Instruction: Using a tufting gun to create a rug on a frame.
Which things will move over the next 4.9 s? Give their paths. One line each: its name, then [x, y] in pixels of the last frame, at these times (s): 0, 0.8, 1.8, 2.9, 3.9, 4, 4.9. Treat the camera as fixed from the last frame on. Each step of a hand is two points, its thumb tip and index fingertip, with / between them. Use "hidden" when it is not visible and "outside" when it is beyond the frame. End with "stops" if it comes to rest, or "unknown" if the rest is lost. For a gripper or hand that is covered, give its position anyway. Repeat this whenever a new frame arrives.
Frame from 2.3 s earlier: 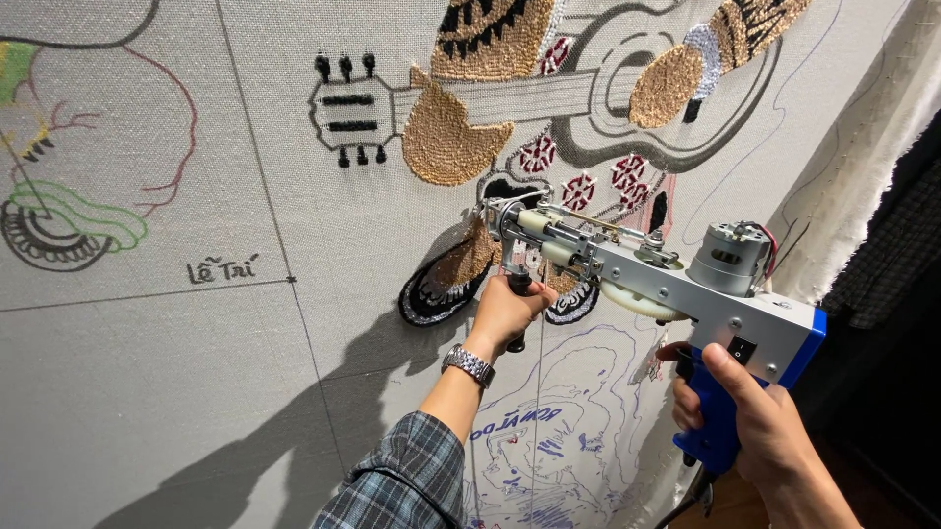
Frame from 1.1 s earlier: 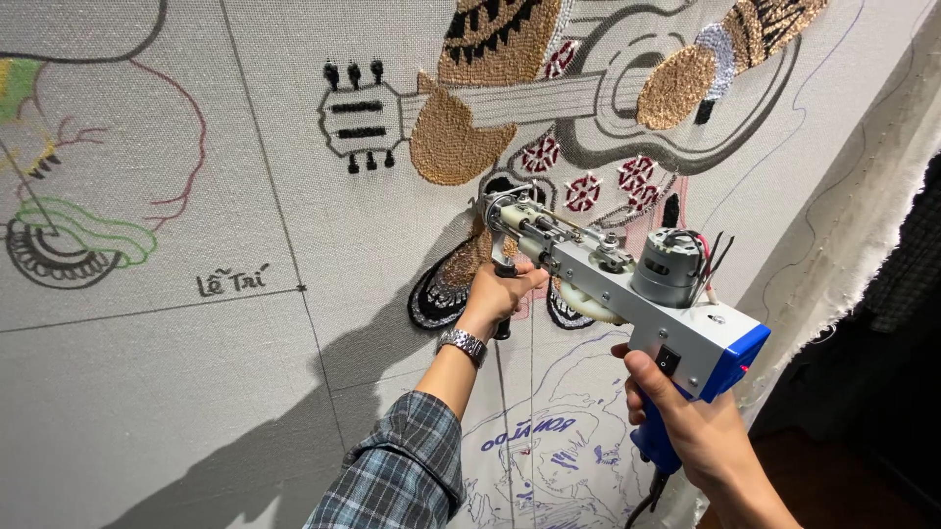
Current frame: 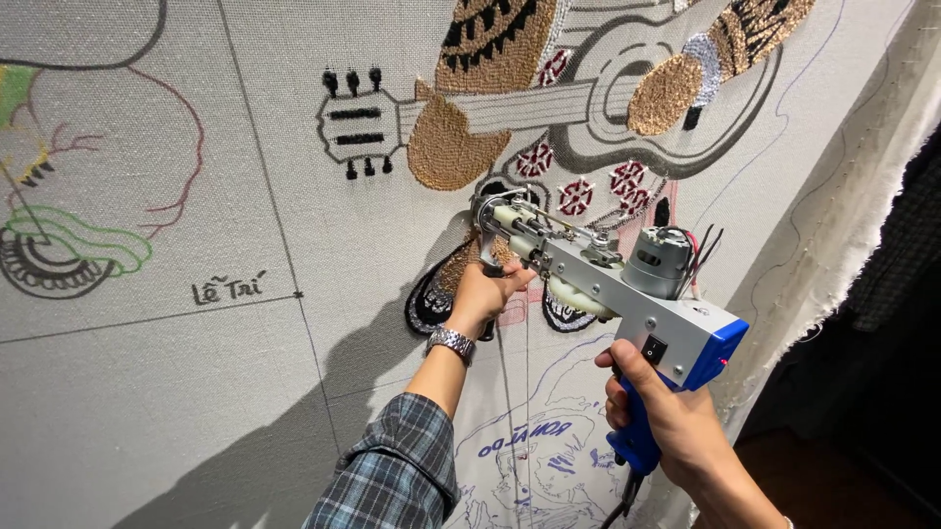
blue and silver tufting gun: [623, 298] [623, 297] [633, 296] [633, 292] [632, 292] [637, 295] [705, 316]
left hand: [532, 273]/[518, 278] [532, 269]/[521, 276] [534, 268]/[524, 268] [532, 267]/[518, 264] [530, 264]/[515, 261] [531, 269]/[520, 265] [579, 294]/[574, 296]
right hand: [621, 346]/[605, 365] [616, 346]/[608, 366] [621, 340]/[608, 364] [639, 336]/[604, 366] [635, 336]/[593, 356] [641, 343]/[597, 358] [748, 378]/[686, 380]

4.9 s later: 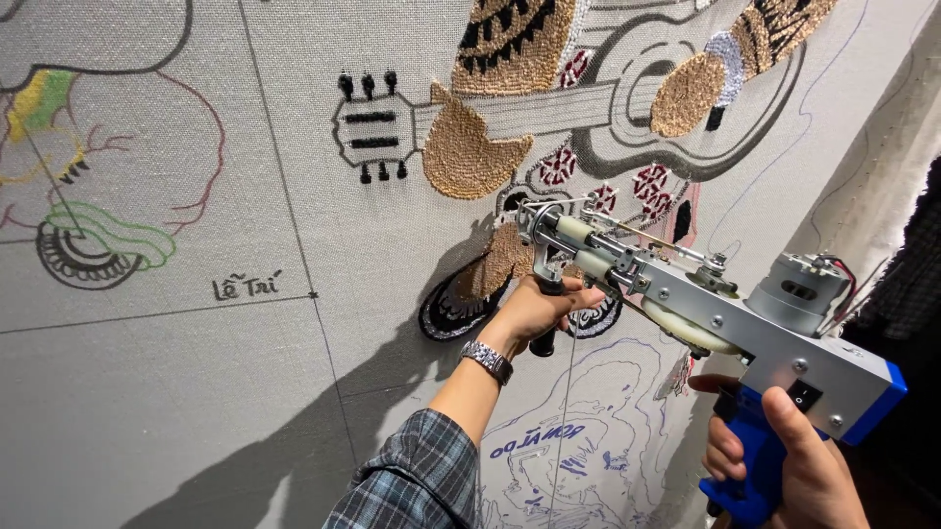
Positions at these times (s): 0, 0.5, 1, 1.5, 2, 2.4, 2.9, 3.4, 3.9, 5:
blue and silver tufting gun: [728, 320] [707, 316] [689, 304] [654, 310] [629, 317] [633, 311] [642, 311] [647, 308] [647, 305] [653, 297]
left hand: [596, 296]/[591, 298] [584, 294]/[582, 294] [573, 283]/[566, 287] [544, 279]/[539, 287] [531, 275]/[525, 277] [527, 275]/[521, 278] [532, 272]/[527, 273] [536, 269]/[530, 272] [534, 266]/[528, 269] [537, 261]/[532, 263]
right hand: [774, 386]/[707, 387] [744, 379]/[699, 380] [718, 360]/[662, 368] [649, 359]/[618, 372] [609, 366]/[595, 372] [626, 355]/[601, 379] [633, 358]/[611, 383] [637, 354]/[616, 380] [638, 351]/[610, 377] [652, 341]/[616, 369]

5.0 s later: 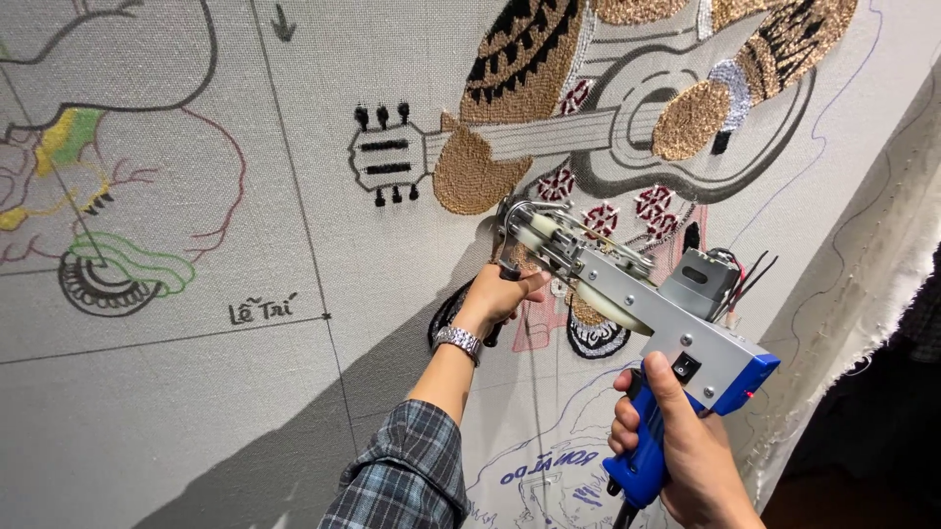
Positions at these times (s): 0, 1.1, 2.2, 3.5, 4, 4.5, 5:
blue and silver tufting gun: [659, 314] [736, 338] [741, 340] [714, 336] [684, 335] [646, 332] [641, 334]
left hand: [545, 278]/[541, 280] [605, 315]/[598, 310] [515, 251]/[505, 240] [579, 334]/[575, 335] [567, 316]/[565, 317] [548, 303]/[543, 307] [545, 299]/[534, 311]
right hand: [657, 357]/[622, 385] [793, 407]/[719, 399] [795, 403]/[725, 403] [757, 398]/[706, 396] [694, 382]/[665, 391] [634, 383]/[615, 385] [627, 381]/[610, 400]

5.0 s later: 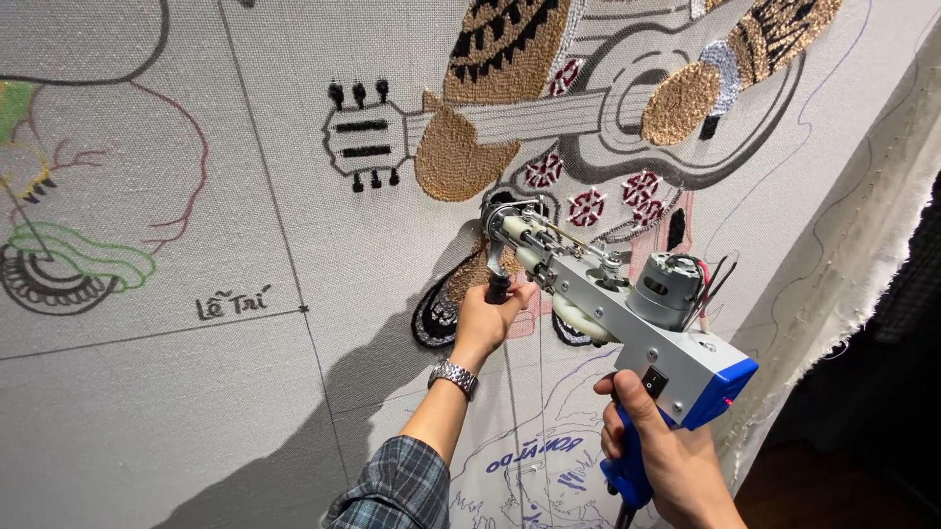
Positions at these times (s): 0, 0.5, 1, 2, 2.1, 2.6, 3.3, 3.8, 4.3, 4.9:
blue and silver tufting gun: [634, 325] [637, 320] [634, 319] [644, 312] [645, 313] [659, 314] [732, 332] [740, 336] [742, 331] [727, 323]
left hand: [534, 289]/[522, 302] [534, 286]/[522, 300] [530, 285]/[518, 299] [532, 276]/[515, 292] [532, 274]/[515, 290] [540, 275]/[526, 286] [599, 305]/[594, 303] [607, 306]/[606, 310] [604, 309]/[602, 316] [598, 302]/[595, 305]
right hand: [622, 376]/[603, 394] [626, 371]/[606, 392] [621, 370]/[602, 394] [638, 358]/[606, 388] [639, 356]/[605, 385] [660, 359]/[610, 380] [790, 407]/[704, 396] [796, 406]/[717, 403] [805, 405]/[716, 400] [787, 388]/[703, 391]

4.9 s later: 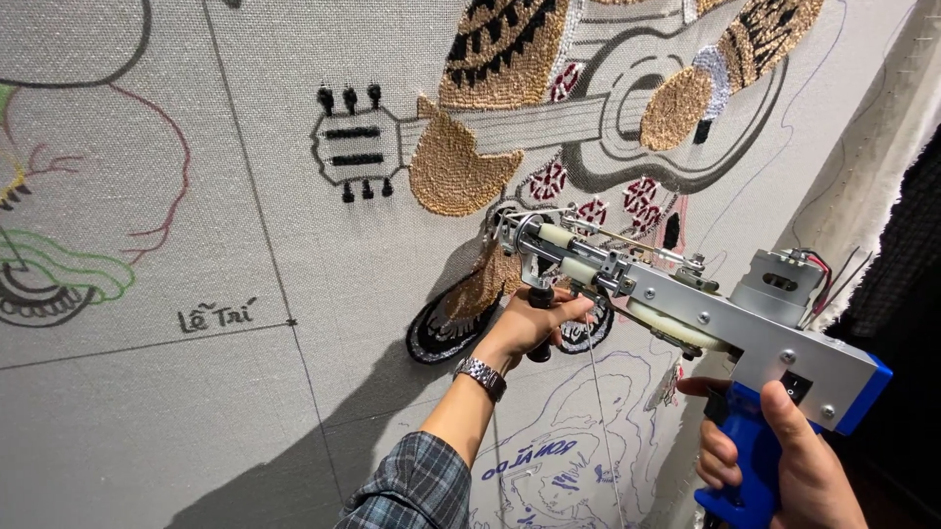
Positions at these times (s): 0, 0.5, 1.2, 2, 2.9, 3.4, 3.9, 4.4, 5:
blue and silver tufting gun: [715, 322] [687, 304] [659, 297] [660, 306] [655, 304] [666, 305] [744, 330] [763, 363] [787, 373]
left hand: [588, 304]/[585, 308] [576, 290]/[576, 299] [542, 275]/[538, 276] [547, 281]/[537, 280] [542, 277]/[532, 280] [549, 275]/[535, 273] [603, 312]/[594, 294] [622, 346]/[608, 323] [617, 354]/[618, 352]
right hand: [774, 383]/[693, 389] [732, 361]/[678, 374] [670, 347]/[627, 363] [661, 355]/[625, 382] [660, 351]/[627, 386] [676, 353]/[630, 381] [807, 405]/[724, 397] [827, 435]/[753, 433] [878, 444]/[784, 430]

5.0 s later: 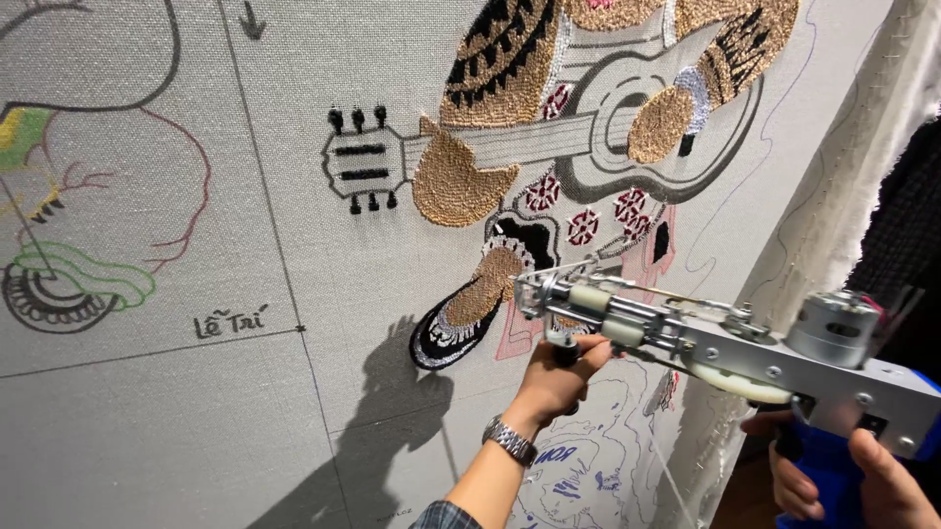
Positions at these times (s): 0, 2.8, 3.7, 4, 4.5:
blue and silver tufting gun: [765, 367] [504, 395] [612, 383] [640, 384] [692, 357]
white yarn strand: [659, 458] [766, 459] [510, 509] stops
left hand: [608, 353]/[609, 352] [396, 421]/[397, 423] [488, 401]/[494, 400] [518, 394]/[525, 395] [557, 362]/[562, 368]
right hand: [849, 431]/[766, 424] [871, 182]/[814, 186] [666, 425]/[623, 444] [689, 425]/[650, 440] [741, 406]/[696, 419]

